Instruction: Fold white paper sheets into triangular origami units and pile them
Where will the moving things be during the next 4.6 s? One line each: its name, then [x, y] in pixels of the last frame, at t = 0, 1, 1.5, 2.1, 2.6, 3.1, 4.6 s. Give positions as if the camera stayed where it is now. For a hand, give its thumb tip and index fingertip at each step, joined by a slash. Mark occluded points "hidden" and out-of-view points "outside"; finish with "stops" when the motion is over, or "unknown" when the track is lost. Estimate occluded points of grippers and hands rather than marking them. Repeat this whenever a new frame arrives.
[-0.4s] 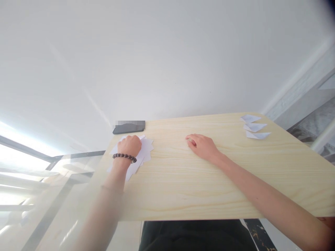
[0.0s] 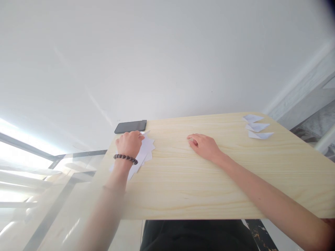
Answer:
white paper sheet: [140, 137] [180, 135] [183, 137] [184, 134] [187, 133] [185, 137] [189, 144]
left hand: [142, 137]/[140, 138] [183, 152]/[188, 142] [181, 143]/[175, 133] [179, 138]/[170, 121] [180, 135]/[179, 134] [179, 136]/[178, 132] [183, 139]/[181, 133]
right hand: [192, 142]/[188, 140] [195, 137]/[194, 129] [192, 141]/[193, 132] [195, 138]/[196, 125] [196, 133]/[193, 136] [195, 136]/[192, 138] [203, 131]/[191, 132]

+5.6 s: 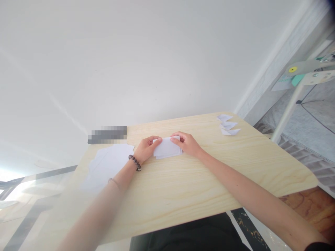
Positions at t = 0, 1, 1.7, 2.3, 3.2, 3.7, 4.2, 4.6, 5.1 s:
white paper sheet: [167, 147] [167, 148] [167, 149] [167, 149] [170, 153] [168, 155] [167, 150] [168, 150] [169, 153]
right hand: [173, 139]/[171, 140] [173, 141]/[170, 140] [173, 141]/[170, 141] [172, 142]/[169, 141] [169, 143]/[168, 144] [172, 144]/[172, 146] [182, 142]/[182, 144] [173, 142]/[172, 144] [173, 142]/[172, 145]

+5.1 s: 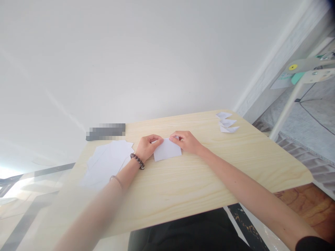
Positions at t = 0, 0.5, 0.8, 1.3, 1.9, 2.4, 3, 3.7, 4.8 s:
white paper sheet: [167, 150] [176, 147] [179, 145] [170, 151] [175, 148] [173, 148] [165, 147] [168, 144] [168, 147]
right hand: [172, 139]/[171, 142] [180, 136]/[179, 140] [183, 135]/[182, 138] [173, 140]/[173, 143] [178, 137]/[176, 139] [176, 138]/[175, 140] [183, 136]/[182, 140] [175, 138]/[171, 137] [175, 144]/[169, 142]

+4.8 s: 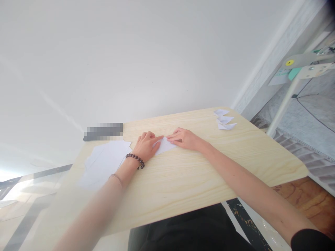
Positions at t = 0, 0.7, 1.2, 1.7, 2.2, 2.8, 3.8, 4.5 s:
white paper sheet: [165, 145] [166, 145] [167, 145] [166, 147] [163, 149] [164, 153] stops
left hand: [160, 144]/[163, 137] [160, 143]/[165, 139] [161, 143]/[165, 138] [163, 143]/[163, 140] [161, 142]/[159, 140] [163, 142]/[163, 143] stops
right hand: [173, 142]/[166, 141] [173, 139]/[167, 140] [175, 138]/[173, 143] [177, 137]/[174, 139] [169, 141]/[168, 142] [169, 142]/[169, 144] [173, 141]/[174, 143] [170, 141]/[171, 145]

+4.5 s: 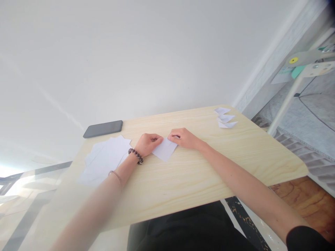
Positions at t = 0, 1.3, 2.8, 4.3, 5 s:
white paper sheet: [165, 149] [164, 147] [166, 135] stops
left hand: [163, 139]/[163, 143] [163, 138]/[163, 143] [160, 142]/[164, 135] [166, 148]/[172, 142] [166, 148]/[172, 143]
right hand: [170, 139]/[171, 143] [175, 136]/[179, 142] [171, 144]/[169, 142] [173, 134]/[178, 136] [176, 133]/[179, 135]

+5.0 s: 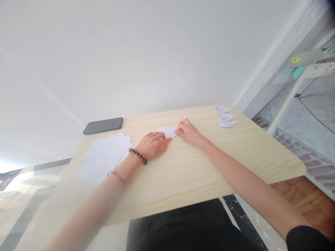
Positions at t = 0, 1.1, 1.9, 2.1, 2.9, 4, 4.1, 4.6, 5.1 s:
right hand: [176, 131]/[179, 134] [174, 137]/[175, 131] [184, 130]/[179, 125] [174, 135]/[177, 129] [173, 137]/[175, 131] [173, 139]/[175, 130] [172, 140]/[174, 130] [175, 137]/[174, 129] [180, 132]/[177, 127]

